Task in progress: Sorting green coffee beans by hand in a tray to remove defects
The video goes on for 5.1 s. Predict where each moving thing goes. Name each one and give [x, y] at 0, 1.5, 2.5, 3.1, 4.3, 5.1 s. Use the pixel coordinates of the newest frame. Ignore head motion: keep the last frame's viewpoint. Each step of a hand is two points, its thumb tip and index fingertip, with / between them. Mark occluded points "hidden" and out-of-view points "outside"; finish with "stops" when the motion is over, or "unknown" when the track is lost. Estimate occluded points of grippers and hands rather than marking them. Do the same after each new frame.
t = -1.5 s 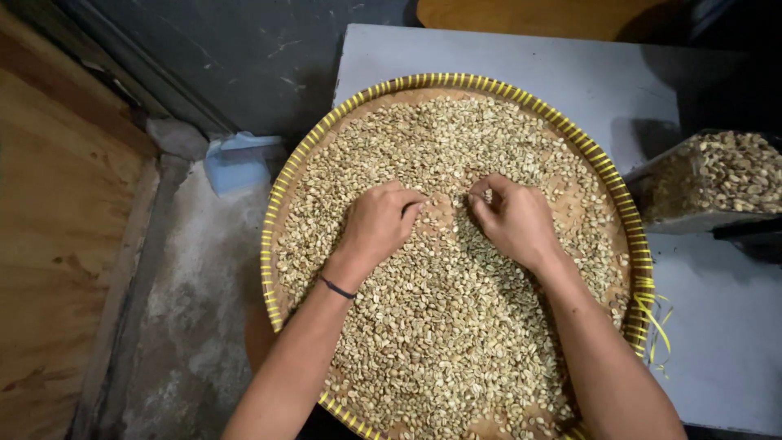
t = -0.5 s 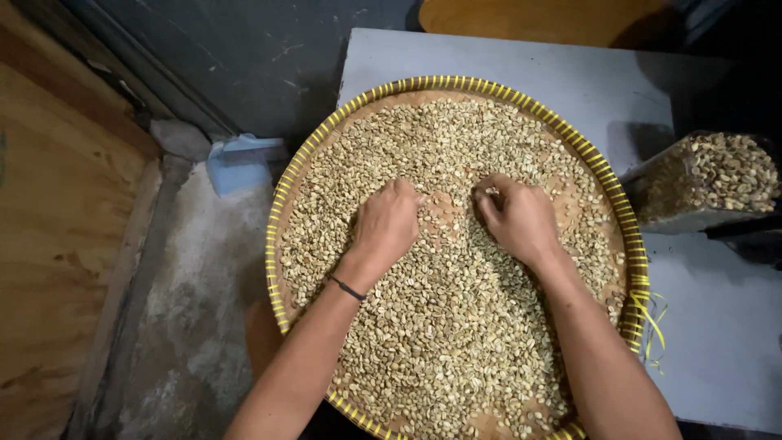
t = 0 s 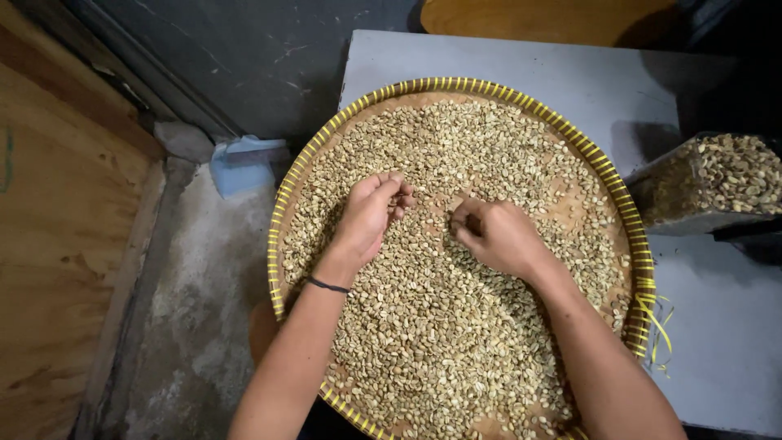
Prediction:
left hand: [398, 176]/[406, 180] [416, 197]/[420, 190] [398, 190]/[401, 199] [402, 205]/[408, 196] [408, 182]/[415, 182] [404, 169]/[407, 189]
right hand: [459, 239]/[456, 231] [448, 222]/[448, 216] [447, 213]/[445, 212] [453, 238]/[456, 225] [472, 194]/[471, 195] [463, 198]/[458, 175]

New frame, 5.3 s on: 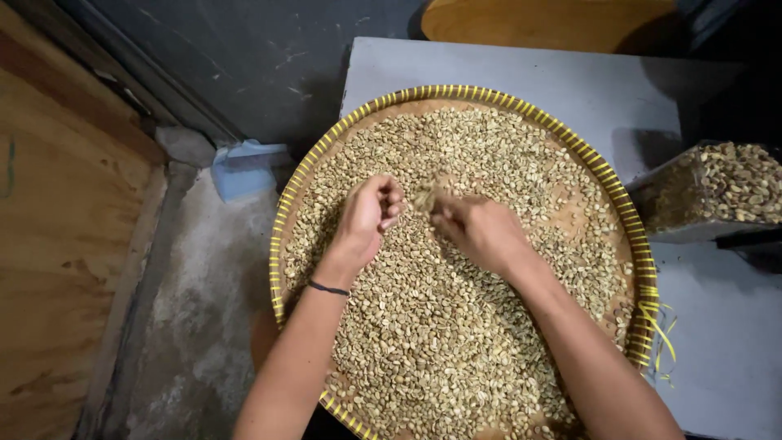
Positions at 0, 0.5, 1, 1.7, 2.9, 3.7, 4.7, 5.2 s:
left hand: [387, 179]/[394, 188] [409, 207]/[399, 207] [412, 213]/[411, 213] [439, 211]/[440, 203] [380, 182]/[388, 195] [402, 234]/[413, 230] [416, 219]/[417, 220] [430, 261]/[433, 258]
right hand: [434, 227]/[431, 206] [471, 218]/[467, 206] [437, 231]/[430, 221] [493, 210]/[490, 196] [467, 223]/[460, 211] [429, 248]/[424, 237] [486, 216]/[486, 208] [465, 267]/[466, 265]

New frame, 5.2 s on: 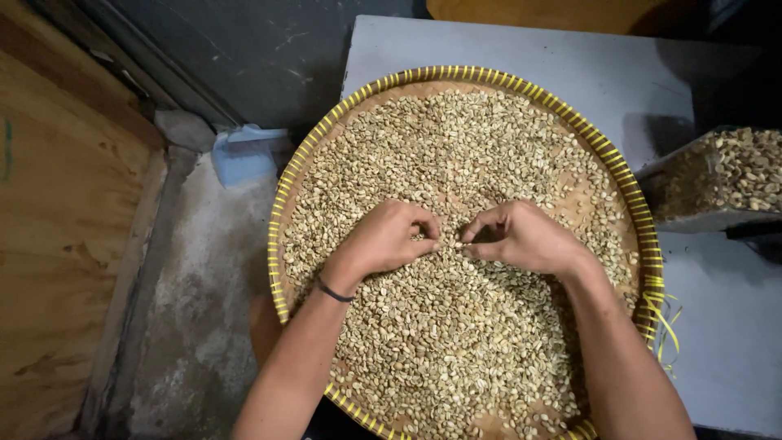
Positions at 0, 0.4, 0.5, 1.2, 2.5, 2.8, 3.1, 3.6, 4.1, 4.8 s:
left hand: [432, 247]/[434, 245] [426, 219]/[421, 218] [423, 205]/[422, 213] [425, 220]/[432, 210] [430, 208]/[428, 208] [406, 178]/[411, 186] [415, 184]/[419, 193] [439, 228]/[448, 220] [432, 220]/[431, 222] [435, 244]/[438, 247]
right hand: [467, 254]/[468, 251] [491, 209]/[489, 208] [496, 207]/[489, 202] [469, 228]/[463, 215] [479, 193]/[464, 201] [454, 225]/[448, 226] [450, 244]/[452, 234] [494, 205]/[474, 211] [449, 250]/[442, 250] [472, 246]/[467, 243]

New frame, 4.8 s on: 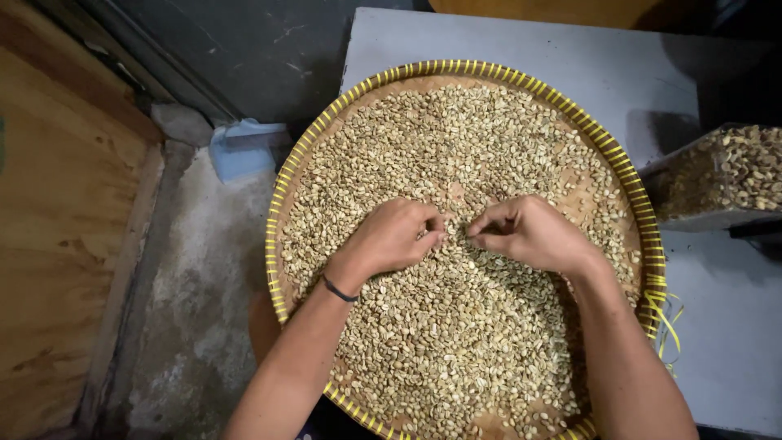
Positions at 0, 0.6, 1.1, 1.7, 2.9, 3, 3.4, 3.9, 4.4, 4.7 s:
pile of green coffee beans: [451, 259] [452, 259] [455, 260] [450, 258] [459, 267] [460, 270] [462, 275] [462, 275] [483, 271] [479, 262]
left hand: [436, 242]/[439, 245] [446, 240]/[450, 234] [430, 209]/[436, 194] [434, 206]/[436, 204] [443, 228]/[446, 226] [442, 215]/[446, 212] [402, 165]/[425, 173] [590, 265]/[564, 190] [531, 247]/[502, 179] [510, 249]/[496, 192]
right hand: [474, 244]/[468, 241] [488, 226]/[480, 216] [498, 223]/[489, 215] [497, 212]/[491, 206] [475, 231]/[462, 225] [482, 210]/[480, 212] [493, 186]/[488, 191] [509, 189]/[489, 171] [718, 138]/[707, 192] outside

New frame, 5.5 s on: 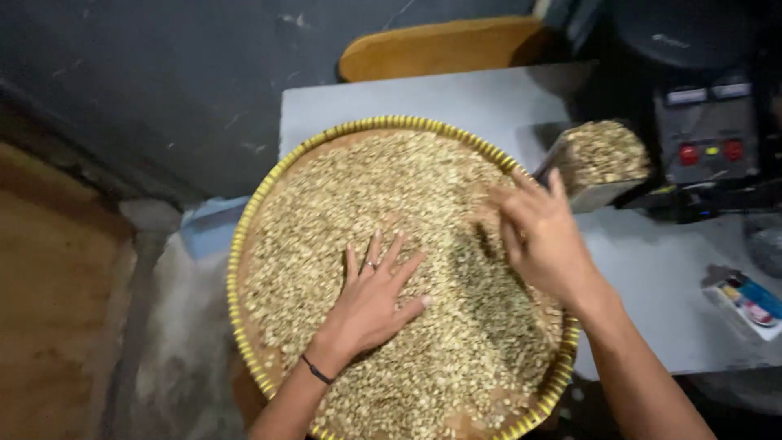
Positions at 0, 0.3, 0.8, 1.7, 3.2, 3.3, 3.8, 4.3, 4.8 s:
left hand: [431, 302]/[424, 255] [405, 317]/[386, 274] [398, 266]/[391, 229] [374, 291]/[341, 248] [282, 294]/[311, 263] [284, 306]/[306, 287] [308, 310]/[311, 306] [311, 312]/[312, 306] [296, 290]/[304, 292]
right hand: [506, 223]/[488, 209] [393, 339]/[403, 280] [401, 271]/[405, 230] [430, 315]/[438, 265] [374, 299]/[369, 255] [376, 287]/[372, 248] [381, 268]/[373, 259] [368, 290]/[362, 282] [373, 284]/[369, 279]

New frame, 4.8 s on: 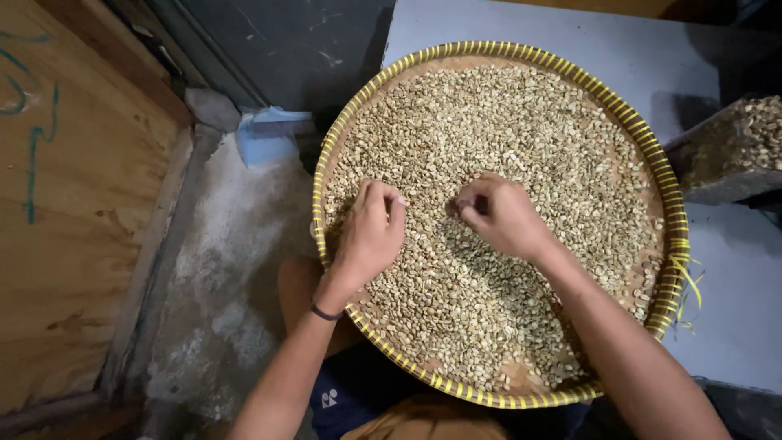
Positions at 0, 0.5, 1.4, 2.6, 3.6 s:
left hand: [395, 197]/[399, 203] [426, 183]/[422, 179] [523, 210]/[527, 194] [507, 222]/[509, 189] [480, 220]/[463, 175]
right hand: [464, 213]/[459, 209] [466, 231]/[460, 225] [534, 192]/[514, 187] outside [504, 254]/[507, 210]

